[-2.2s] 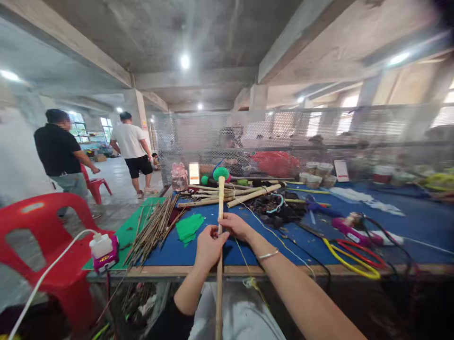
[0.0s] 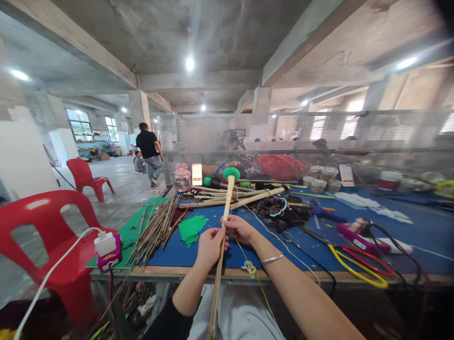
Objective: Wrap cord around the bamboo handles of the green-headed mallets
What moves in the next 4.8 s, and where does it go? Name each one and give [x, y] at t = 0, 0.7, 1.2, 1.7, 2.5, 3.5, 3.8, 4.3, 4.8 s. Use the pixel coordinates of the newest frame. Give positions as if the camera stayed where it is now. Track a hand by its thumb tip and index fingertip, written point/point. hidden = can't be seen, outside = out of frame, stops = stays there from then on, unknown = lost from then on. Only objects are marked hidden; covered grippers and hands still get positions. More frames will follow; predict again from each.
pale yellow cord: [250, 268] [245, 258] [245, 258] [245, 258] [241, 253] [244, 254] stops

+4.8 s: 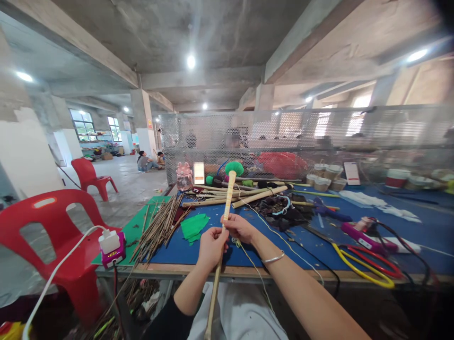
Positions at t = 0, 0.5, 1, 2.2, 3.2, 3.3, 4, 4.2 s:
pale yellow cord: [247, 256] [247, 254] [248, 256] [254, 273] [250, 257] [250, 257] [252, 266] [251, 265]
left hand: [229, 230]/[226, 234] [229, 231]/[225, 232] [230, 230]/[226, 231] [222, 229]/[223, 233] [224, 222]/[227, 232] [226, 223]/[227, 232] [226, 227]/[224, 230] [225, 227]/[228, 233]
right hand: [223, 224]/[224, 223] [223, 224]/[225, 222] [221, 224]/[222, 223] [315, 310]/[314, 296] [223, 223]/[221, 221] [223, 222]/[222, 221] [224, 227]/[217, 222] [224, 227]/[218, 223]

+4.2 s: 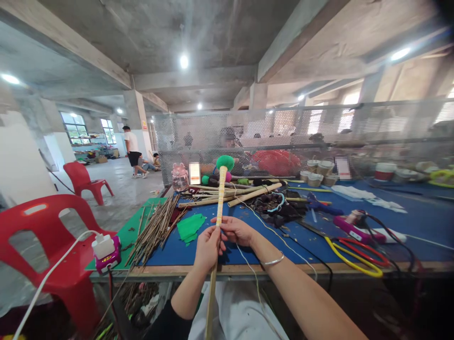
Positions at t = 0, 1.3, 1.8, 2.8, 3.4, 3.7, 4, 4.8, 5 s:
left hand: [220, 227]/[224, 232] [220, 225]/[224, 233] [224, 228]/[226, 233] [224, 231]/[224, 236] [223, 230]/[217, 224] [228, 235]/[217, 223] [224, 230]/[217, 222] [226, 233]/[211, 219] [222, 230]/[209, 219]
right hand: [220, 226]/[213, 223] [220, 223]/[219, 224] [222, 221]/[220, 222] [223, 225]/[223, 222] [221, 225]/[223, 222] [221, 226]/[224, 223] [221, 226]/[223, 223] [222, 225]/[222, 222] [222, 224]/[219, 221]

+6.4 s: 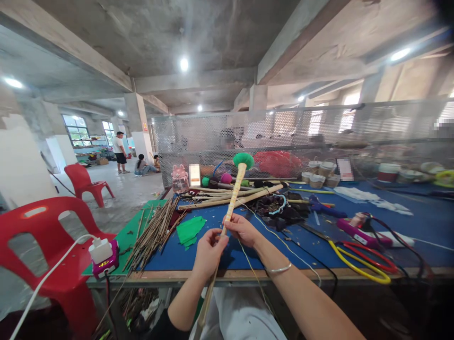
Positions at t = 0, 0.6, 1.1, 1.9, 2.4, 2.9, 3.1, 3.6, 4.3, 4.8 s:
left hand: [227, 236]/[226, 236] [227, 238]/[223, 236] [229, 240]/[224, 237] [227, 240]/[218, 234] [225, 237]/[211, 224] stops

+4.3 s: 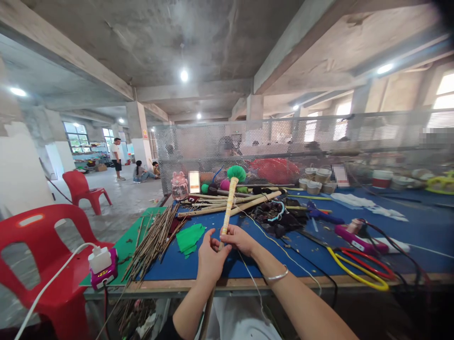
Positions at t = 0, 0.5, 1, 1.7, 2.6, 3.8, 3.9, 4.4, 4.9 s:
left hand: [228, 243]/[215, 230] [222, 238]/[214, 231] [227, 241]/[223, 237] [223, 238]/[213, 230] [227, 243]/[223, 244] stops

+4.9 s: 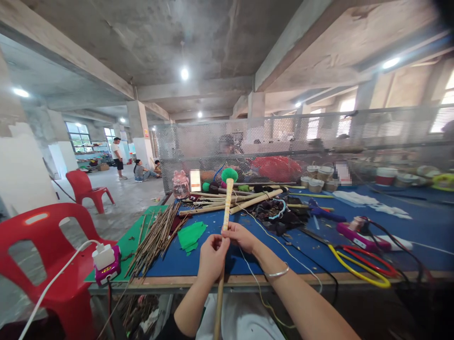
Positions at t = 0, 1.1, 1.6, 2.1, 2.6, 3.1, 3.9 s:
left hand: [227, 239]/[225, 244] [224, 237]/[215, 229] [225, 239]/[213, 226] [226, 240]/[211, 226] [229, 242]/[214, 227] [229, 242]/[215, 227] [227, 241]/[210, 225]

